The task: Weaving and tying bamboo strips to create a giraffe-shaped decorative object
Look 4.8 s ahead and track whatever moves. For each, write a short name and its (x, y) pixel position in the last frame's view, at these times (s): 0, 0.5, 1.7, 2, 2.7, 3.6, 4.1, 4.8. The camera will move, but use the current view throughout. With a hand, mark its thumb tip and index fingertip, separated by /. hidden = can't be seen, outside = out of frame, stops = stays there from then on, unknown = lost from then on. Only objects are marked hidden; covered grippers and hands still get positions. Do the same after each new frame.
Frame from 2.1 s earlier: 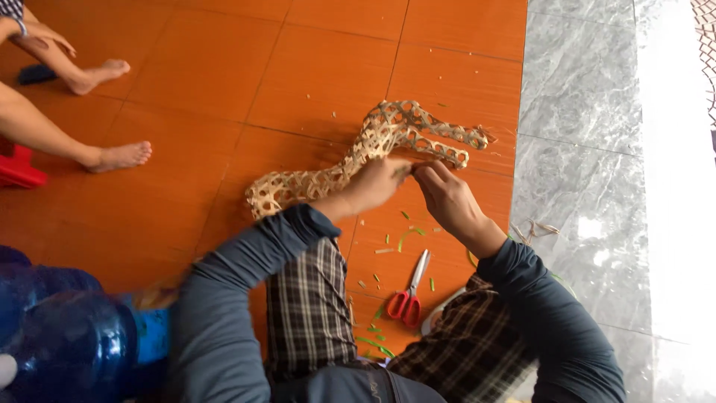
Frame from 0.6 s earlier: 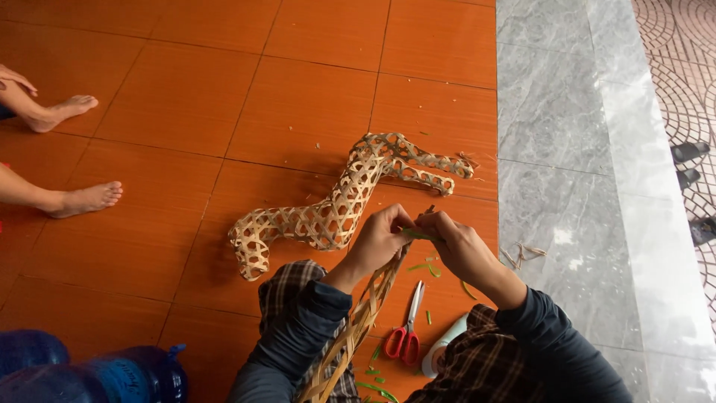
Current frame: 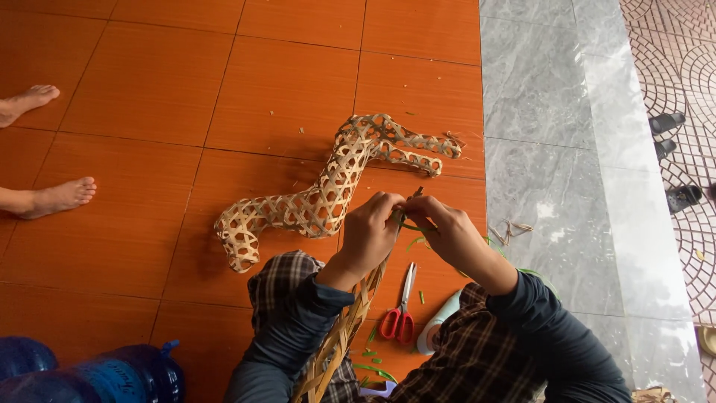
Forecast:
narrow woven bamboo tube: (354, 311) (356, 316) (369, 311) (377, 309) (383, 303) (380, 299) (374, 313) (367, 315)
green ribbon strip: (414, 226) (416, 238) (410, 249) (413, 229) (428, 237) (404, 237) (428, 210) (428, 227)
left hand: (401, 206)/(405, 206) (407, 223)/(407, 223) (408, 218)/(399, 231) (406, 213)/(404, 229) (426, 244)/(422, 232) (407, 227)/(403, 182) (404, 230)/(407, 226) (398, 241)/(396, 250)
right hand: (414, 217)/(409, 211) (414, 228)/(413, 224) (439, 226)/(445, 230) (443, 235)/(436, 233) (422, 243)/(423, 246) (424, 231)/(421, 235) (422, 231)/(421, 237) (434, 229)/(434, 202)

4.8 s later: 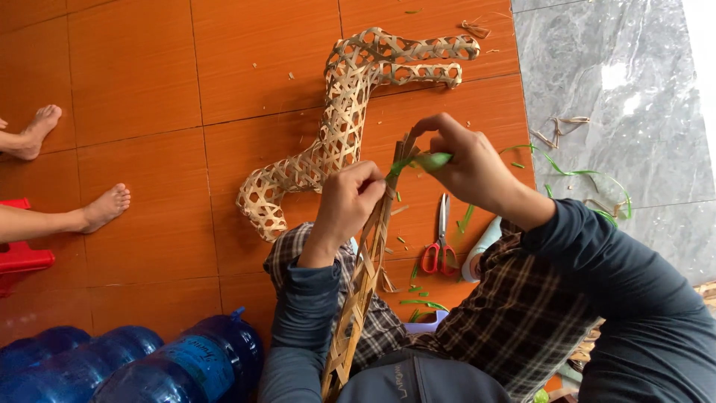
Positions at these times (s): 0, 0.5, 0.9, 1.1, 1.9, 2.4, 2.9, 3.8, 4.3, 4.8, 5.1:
narrow woven bamboo tube: (367, 269) (367, 266) (284, 190) (290, 167) (376, 187) (378, 197) (376, 199) (388, 198) (400, 204) (395, 189) (390, 199)
red-handled scissors: (441, 242) (441, 242) (441, 242) (441, 242) (432, 230) (431, 225) (414, 245) (412, 255) (425, 245) (433, 226) (436, 262)
green ribbon strip: (412, 162) (424, 170) (320, 81) (342, 23) (398, 81) (403, 163) (400, 164) (404, 173) (422, 193) (417, 166) (411, 177)
left hand: (384, 186)/(385, 196) (382, 155)/(408, 167) (304, 80)/(316, 94) (301, 63)/(322, 56) (381, 138)/(382, 92) (397, 179)/(406, 141) (396, 184)/(409, 150) (401, 196)/(416, 165) (409, 218)/(426, 199) (414, 183)/(424, 168) (411, 191)/(421, 178)
right hand: (418, 164)/(410, 134) (426, 156)/(418, 120) (481, 151)/(470, 151) (467, 216)/(474, 200) (421, 252)/(433, 239) (419, 219)/(423, 217) (390, 258)/(396, 237) (411, 271)/(386, 250) (431, 266)/(393, 235) (423, 227)/(427, 222) (423, 225)/(440, 219)

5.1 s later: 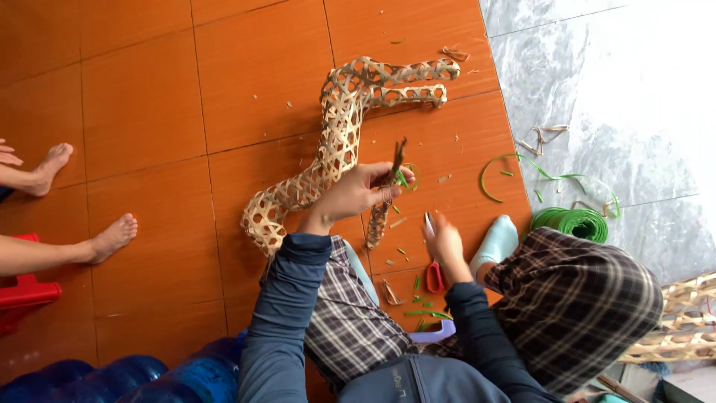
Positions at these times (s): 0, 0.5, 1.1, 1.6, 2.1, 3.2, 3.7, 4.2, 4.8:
narrow woven bamboo tube: (384, 199) (377, 191) (350, 176) (353, 183) (352, 177) (366, 197) (325, 200) (285, 205) (303, 209)
red-handled scissors: (433, 263) (394, 265) stops
green ribbon strip: (403, 177) (384, 146) (381, 210) (376, 212) (376, 214) (408, 162) (397, 167) (383, 176) (392, 182)
left hand: (403, 190)/(412, 178) (386, 163)/(394, 153) (333, 131)/(342, 111) (350, 141)/(335, 97) (350, 134)/(351, 113) (395, 198)/(391, 154) (389, 181)/(392, 165) (374, 178)/(379, 167) (389, 198)/(387, 186)
right hand: (419, 231)/(436, 225) (410, 185)/(398, 174) (367, 219)/(372, 207) (364, 221)/(367, 207) (363, 216)/(359, 202) (411, 171)/(412, 158) (396, 178)/(396, 179) (396, 195)/(396, 192) (390, 171)/(388, 172)

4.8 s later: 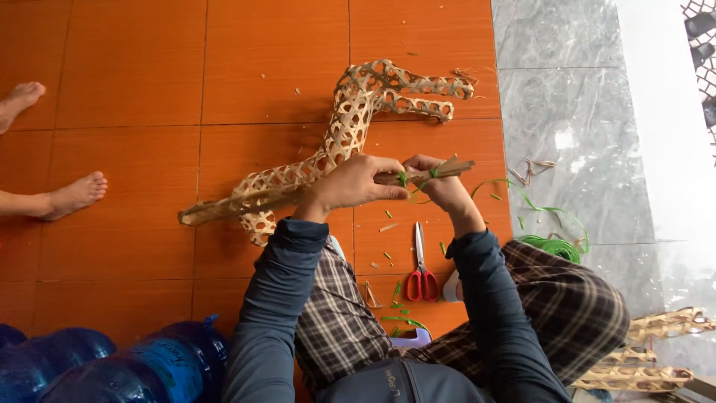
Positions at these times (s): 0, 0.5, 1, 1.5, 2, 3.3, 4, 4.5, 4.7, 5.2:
narrow woven bamboo tube: (313, 193) (296, 161) (318, 166) (295, 221) (395, 315) (367, 252) (369, 248) (370, 265) (368, 267) (373, 274)
green ribbon strip: (407, 181) (391, 174) (402, 181) (401, 166) (434, 250) (392, 184) (396, 192) (401, 186) (403, 185) (409, 207)
left hand: (406, 195)/(404, 184) (386, 173)/(388, 167) (398, 181)/(402, 176) (400, 169)/(396, 170) (418, 200)/(420, 200) (401, 190)/(397, 188) (402, 190)/(393, 187) (399, 186)/(393, 190) (398, 186)/(395, 184) (405, 191)/(399, 197)
right hand: (405, 171)/(402, 172) (411, 188)/(412, 190) (403, 171)/(402, 174) (405, 185)/(402, 184) (438, 210)/(436, 212) (400, 182)/(394, 182) (407, 194)/(406, 186) (410, 191)/(398, 180) (407, 194)/(396, 184) (408, 199)/(409, 195)

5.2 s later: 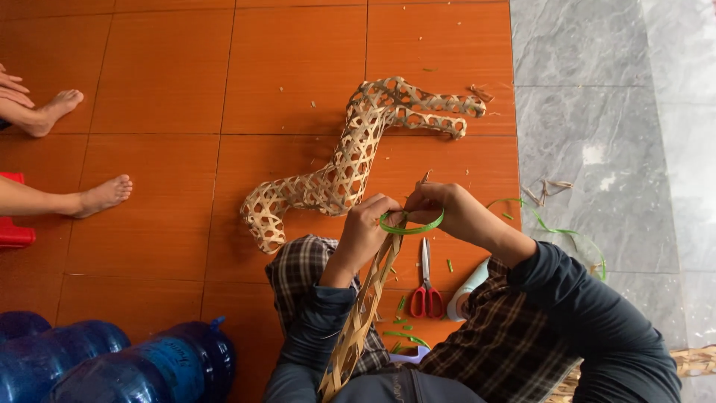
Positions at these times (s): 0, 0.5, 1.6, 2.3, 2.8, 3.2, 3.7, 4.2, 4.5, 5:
narrow woven bamboo tube: (371, 293) (375, 298) (380, 290) (375, 299) (379, 290) (379, 291) (381, 294) (382, 294) (394, 295) (360, 273)
green ribbon strip: (411, 227) (408, 245) (352, 215) (440, 187) (422, 198) (426, 195) (423, 234) (424, 240) (427, 232) (426, 195)
left hand: (407, 212)/(401, 218) (402, 222)/(402, 227) (395, 204)/(392, 221) (418, 230)/(414, 225) (405, 212)/(410, 214) (408, 225)/(400, 186) (406, 226)/(399, 193) (409, 224)/(410, 227) (382, 225)/(382, 238) (395, 192)/(399, 195)
right hand: (410, 219)/(411, 215) (412, 221)/(421, 223) (430, 214)/(432, 218) (415, 219)/(413, 220) (417, 213)/(415, 218) (416, 216)/(418, 224) (420, 223)/(419, 229) (415, 223)/(412, 228) (448, 211)/(441, 188) (451, 205)/(452, 198)

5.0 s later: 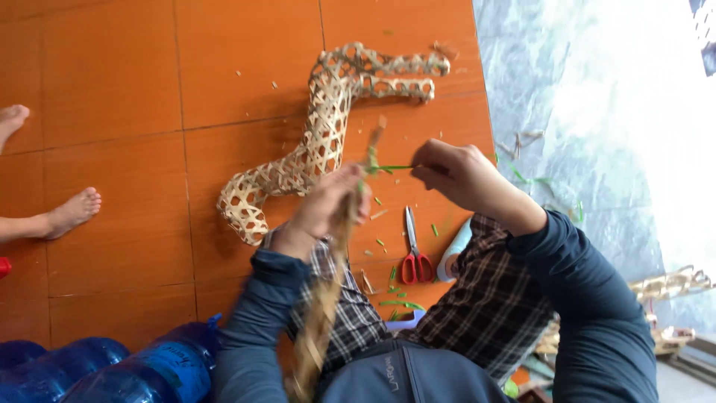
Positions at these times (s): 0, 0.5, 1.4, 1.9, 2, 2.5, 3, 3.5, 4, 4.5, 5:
narrow woven bamboo tube: (336, 257) (355, 111) (365, 176) (369, 193) (371, 195) (351, 191) (367, 206) (349, 187) (367, 208) (397, 178) (436, 183)
red-handled scissors: (414, 252) (414, 252) (413, 199) (419, 229) (419, 231) (423, 238) (438, 233) (394, 229) (402, 269) stops
green ribbon strip: (389, 168) (434, 68) (375, 105) (397, 115) (395, 119) (348, 116) (382, 153) (354, 150) (385, 193) (386, 179) (465, 175)
left hand: (358, 170)/(363, 171) (371, 132)/(357, 65) (391, 163)/(384, 137) (395, 174)/(396, 144) (395, 179)/(396, 153) (359, 195)/(374, 163) (374, 206)/(386, 197) (365, 176)/(372, 168) (396, 209)/(406, 194) (407, 190)/(409, 169) (281, 187)/(288, 183)
right hand: (416, 175)/(415, 167) (410, 235)/(422, 237) (397, 203)/(398, 204) (407, 246)/(412, 242) (403, 249)/(409, 241) (395, 255)/(385, 251) (423, 231)/(383, 240) (377, 231)/(381, 236) (386, 203)/(383, 198) (384, 222)/(385, 188) (423, 190)/(439, 168)

